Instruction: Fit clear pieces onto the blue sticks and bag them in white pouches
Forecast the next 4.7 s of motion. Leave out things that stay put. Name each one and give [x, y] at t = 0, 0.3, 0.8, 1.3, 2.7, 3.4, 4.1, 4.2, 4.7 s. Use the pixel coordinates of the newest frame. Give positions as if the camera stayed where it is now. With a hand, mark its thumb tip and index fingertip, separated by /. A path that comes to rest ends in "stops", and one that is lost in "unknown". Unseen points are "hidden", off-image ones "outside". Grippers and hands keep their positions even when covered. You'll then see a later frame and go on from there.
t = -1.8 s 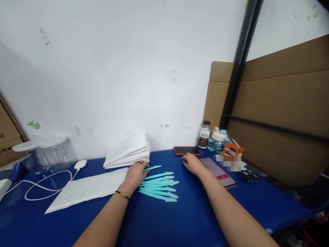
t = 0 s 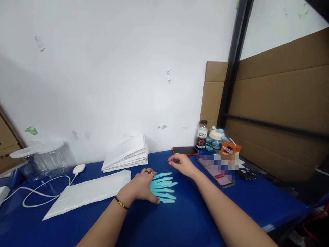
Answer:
white padded pouch: [87, 192] [87, 192] [87, 192] [87, 192] [136, 192] [135, 215] [154, 195] [148, 201] [161, 174]
bunch of blue sticks: [161, 187] [165, 181] [163, 180] [166, 175] [172, 115] [153, 144] hidden hidden hidden
left hand: [157, 202]/[158, 174] [159, 190]/[159, 181] [157, 187]/[157, 182] [179, 180]/[177, 175] [135, 175]/[159, 160] [131, 182]/[160, 168] [149, 179]/[158, 170] [150, 176]/[160, 172] [136, 162]/[148, 169]
right hand: [170, 164]/[168, 163] [168, 162]/[167, 163] [166, 158]/[157, 165] [163, 169]/[157, 166] [174, 94]/[165, 112] [133, 160]/[134, 156] [163, 144]/[160, 141] [169, 157]/[162, 147] [179, 162]/[179, 167]

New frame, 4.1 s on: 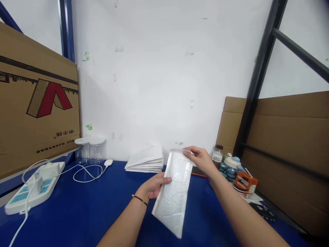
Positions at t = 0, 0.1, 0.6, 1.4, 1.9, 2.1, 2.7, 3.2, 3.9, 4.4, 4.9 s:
white padded pouch: [174, 192] [169, 195] [176, 182] [170, 193] [170, 193] [173, 193] [166, 173] [168, 167] [177, 166] [195, 162] [195, 162]
white padded pouch: [144, 154] [144, 154] [144, 154] [144, 154] [126, 159] [126, 159] [125, 159] [123, 157] [154, 165] [158, 165] [162, 154]
left hand: [170, 181]/[176, 177] [170, 179]/[177, 179] [160, 166]/[166, 175] [139, 168]/[135, 167] [125, 163]/[119, 164] [125, 163]/[119, 166] [127, 165]/[126, 165] [125, 162]/[123, 162] [143, 161]/[147, 159] [144, 154]/[147, 154] [172, 148]/[164, 143]
right hand: [185, 155]/[182, 153] [189, 166]/[184, 158] [192, 177]/[192, 182] [164, 152]/[159, 158] [157, 159]/[156, 157] [180, 201]/[171, 183] [174, 178]/[165, 171] [172, 172]/[168, 162] [168, 169]/[159, 164] [179, 166]/[175, 160] [179, 171]/[175, 172]

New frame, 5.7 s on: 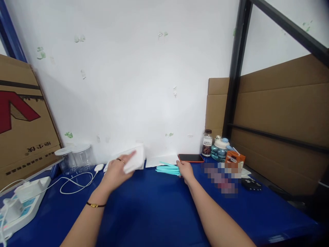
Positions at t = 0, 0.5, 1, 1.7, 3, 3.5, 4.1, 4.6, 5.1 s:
white padded pouch: [126, 161] [113, 188] stops
bunch of blue sticks: [169, 169] [161, 181] [162, 185] stops
left hand: [126, 161]/[122, 151] [129, 199]/[133, 178] [160, 177]/[160, 177] [157, 174]/[157, 176] [158, 172]/[158, 175] [164, 179]/[162, 179] [156, 173]/[155, 172] [162, 179]/[161, 180] [154, 172]/[152, 172]
right hand: [176, 161]/[176, 166] [171, 169]/[172, 175] [166, 171]/[171, 177] [176, 167]/[176, 169] [177, 173]/[179, 174] [175, 180]/[176, 178] [179, 176]/[180, 175] [171, 178]/[172, 179] [180, 170]/[180, 170]

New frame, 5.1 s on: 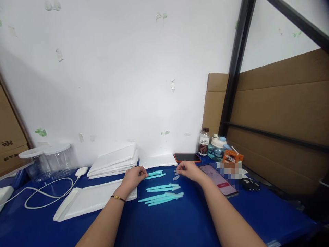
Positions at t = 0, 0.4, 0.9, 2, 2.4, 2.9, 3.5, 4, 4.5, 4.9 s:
blue stick: hidden hidden hidden hidden [167, 200] [167, 200] [167, 200] [165, 201] [165, 183] [155, 171]
blue stick: hidden hidden hidden hidden hidden [156, 198] [158, 182] stops
clear plastic cap: hidden hidden hidden hidden hidden hidden hidden hidden [174, 182] [175, 165]
left hand: [149, 175]/[147, 176] [160, 185]/[158, 184] [147, 175]/[148, 173] [151, 178]/[151, 176] [163, 195]/[161, 193] [147, 178]/[147, 176] [151, 183]/[152, 185] [160, 189]/[158, 186] [156, 183]/[157, 185] [151, 172]/[151, 175]
right hand: [177, 172]/[178, 172] [171, 187]/[173, 184] [177, 175]/[177, 174] [176, 191]/[176, 186] [173, 191]/[171, 191] [179, 173]/[178, 170] [173, 181]/[174, 181] [181, 198]/[177, 194] [175, 184]/[175, 183] [176, 167]/[175, 167]

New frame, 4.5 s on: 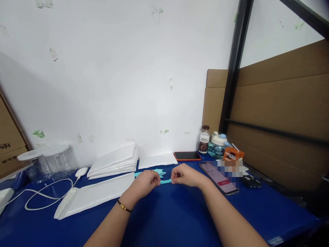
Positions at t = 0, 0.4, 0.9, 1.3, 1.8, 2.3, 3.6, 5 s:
blue stick: [164, 182] [154, 170] [153, 171] [160, 175] [161, 196] stops
blue stick: [155, 182] [155, 182] [155, 182] [155, 182] [153, 181] [150, 170] [152, 171] [151, 193]
clear plastic cap: [174, 180] [174, 164] [170, 167] [169, 175] [173, 193] stops
left hand: [156, 183]/[156, 184] [150, 172]/[150, 174] [150, 172]/[150, 175] [155, 177]/[155, 179] [152, 183]/[154, 181] [152, 175]/[153, 178] [153, 169]/[154, 173] [145, 180]/[143, 179]
right hand: [175, 182]/[175, 182] [176, 166]/[174, 165] [172, 169]/[172, 168] [168, 175]/[169, 175] [180, 182]/[178, 181] [179, 181]/[177, 182] [173, 168]/[175, 167] [174, 179]/[173, 178]

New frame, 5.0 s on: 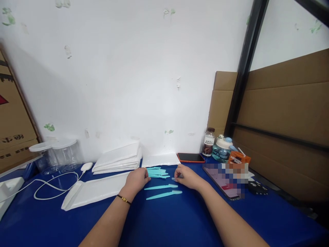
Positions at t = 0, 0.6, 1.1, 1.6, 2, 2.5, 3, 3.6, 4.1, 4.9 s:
blue stick: hidden [155, 170] [157, 166] [159, 169] [160, 170] [168, 185] [165, 186] stops
left hand: [148, 178]/[146, 178] [155, 174]/[156, 175] [158, 168]/[159, 174] [159, 171]/[160, 176] [160, 172]/[158, 177] [166, 188]/[166, 185] [156, 178]/[155, 181] [157, 177]/[156, 181] [157, 178]/[158, 176] [155, 176]/[155, 181]
right hand: [177, 179]/[176, 179] [173, 173]/[174, 174] [176, 163]/[174, 161] [174, 165]/[171, 164] [172, 167]/[169, 166] [179, 178]/[177, 179] [180, 181]/[177, 183] [177, 178]/[174, 181] [187, 174]/[182, 175] [182, 179]/[180, 180]

